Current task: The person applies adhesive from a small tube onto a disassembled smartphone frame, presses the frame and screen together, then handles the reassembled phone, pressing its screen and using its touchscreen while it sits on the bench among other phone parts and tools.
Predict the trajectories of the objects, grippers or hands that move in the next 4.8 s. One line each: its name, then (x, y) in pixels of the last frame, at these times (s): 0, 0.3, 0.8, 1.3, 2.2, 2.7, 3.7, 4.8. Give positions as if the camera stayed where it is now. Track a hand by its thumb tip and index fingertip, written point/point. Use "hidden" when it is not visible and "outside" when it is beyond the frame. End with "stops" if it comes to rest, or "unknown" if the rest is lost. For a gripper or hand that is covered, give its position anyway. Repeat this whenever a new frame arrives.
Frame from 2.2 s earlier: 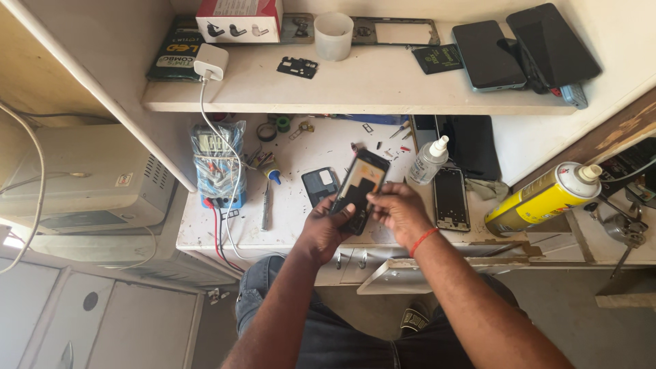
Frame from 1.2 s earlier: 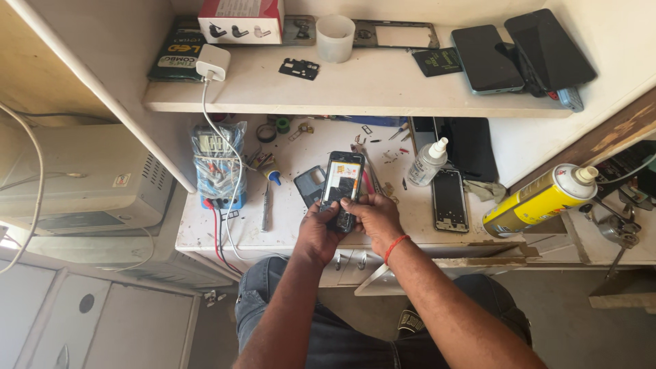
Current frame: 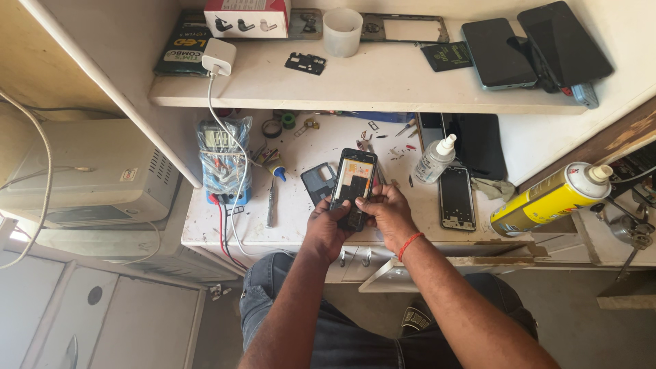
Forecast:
opened black smartphone with exposed battery: (353, 188) (355, 195) (363, 196) (366, 199) (365, 199) (362, 197) (356, 194) (356, 195)
left hand: (345, 200)/(345, 194) (334, 193)/(348, 194) (346, 197)/(355, 199) (349, 199)/(359, 201) (348, 199)/(357, 202) (345, 197)/(354, 199) (352, 198)/(351, 198) (352, 200)/(350, 198)
right hand: (359, 200)/(371, 192) (364, 200)/(373, 185) (386, 181)/(386, 184) (377, 186)/(388, 177) (377, 187)/(384, 200) (369, 202)/(379, 205) (372, 216)/(378, 208) (367, 211)/(374, 213)

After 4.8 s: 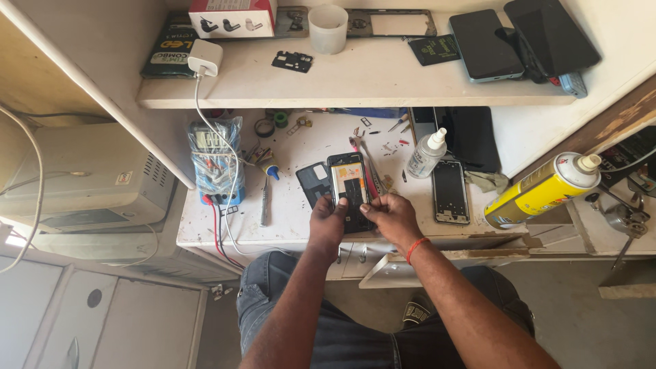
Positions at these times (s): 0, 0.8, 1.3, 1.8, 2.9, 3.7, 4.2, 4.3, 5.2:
small green screwdriver: hidden hidden hidden hidden (383, 182) (387, 188) (393, 191) (395, 192) (397, 209)
dark phone back cover: (315, 184) (315, 184) (315, 184) (315, 184) (312, 189) (301, 182) stops
left hand: (346, 197)/(344, 195) (348, 196)/(343, 193) (346, 193)/(343, 193) (339, 190)/(338, 192) (361, 208)/(353, 198) (358, 224)/(330, 189) (353, 233)/(333, 197) stops
right hand: (362, 208)/(369, 209) (362, 206)/(371, 210) (363, 205)/(368, 207) (374, 204)/(371, 201) (392, 192)/(394, 191) (389, 202)/(393, 192) (397, 203)/(400, 191) (401, 202)/(403, 191) (406, 207)/(406, 190)

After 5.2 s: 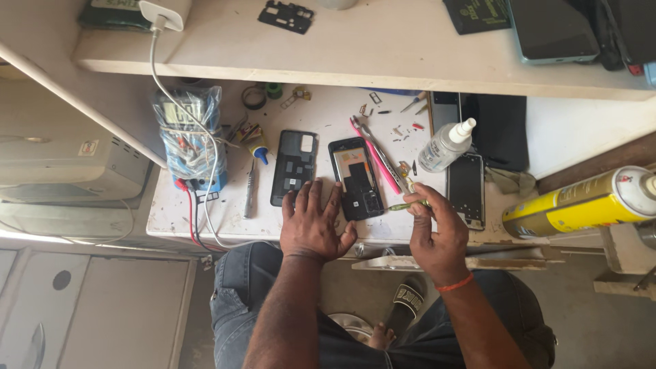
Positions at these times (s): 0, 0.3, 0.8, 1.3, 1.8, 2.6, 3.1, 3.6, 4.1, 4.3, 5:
small green screwdriver: (404, 205) (402, 206) (402, 206) (393, 204) (388, 198) (387, 201) (392, 198) (394, 195) (396, 196) (399, 199) (396, 207)
right hand: (416, 203)/(417, 184) (414, 204)/(414, 185) (414, 203)/(414, 184) (385, 209)/(390, 187) (391, 201)/(385, 171) (375, 204)/(381, 176) (380, 203)/(390, 170) (389, 199)/(395, 167) (391, 203)/(398, 173) (393, 203)/(397, 174) (390, 210)/(396, 178)

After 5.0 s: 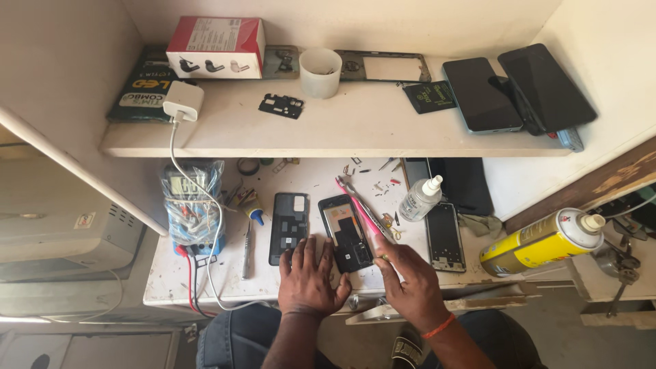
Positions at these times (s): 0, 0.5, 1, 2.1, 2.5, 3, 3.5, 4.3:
small green screwdriver: (382, 258) (387, 254) (387, 251) (387, 250) (387, 249) (381, 252) (368, 256) (360, 255)
right hand: (377, 262)/(379, 232) (381, 262)/(393, 230) (382, 255)/(394, 224) (383, 256)/(395, 224) (382, 256)/(396, 223) (380, 258)/(390, 228) (367, 262)/(372, 233) (354, 264)/(356, 237)

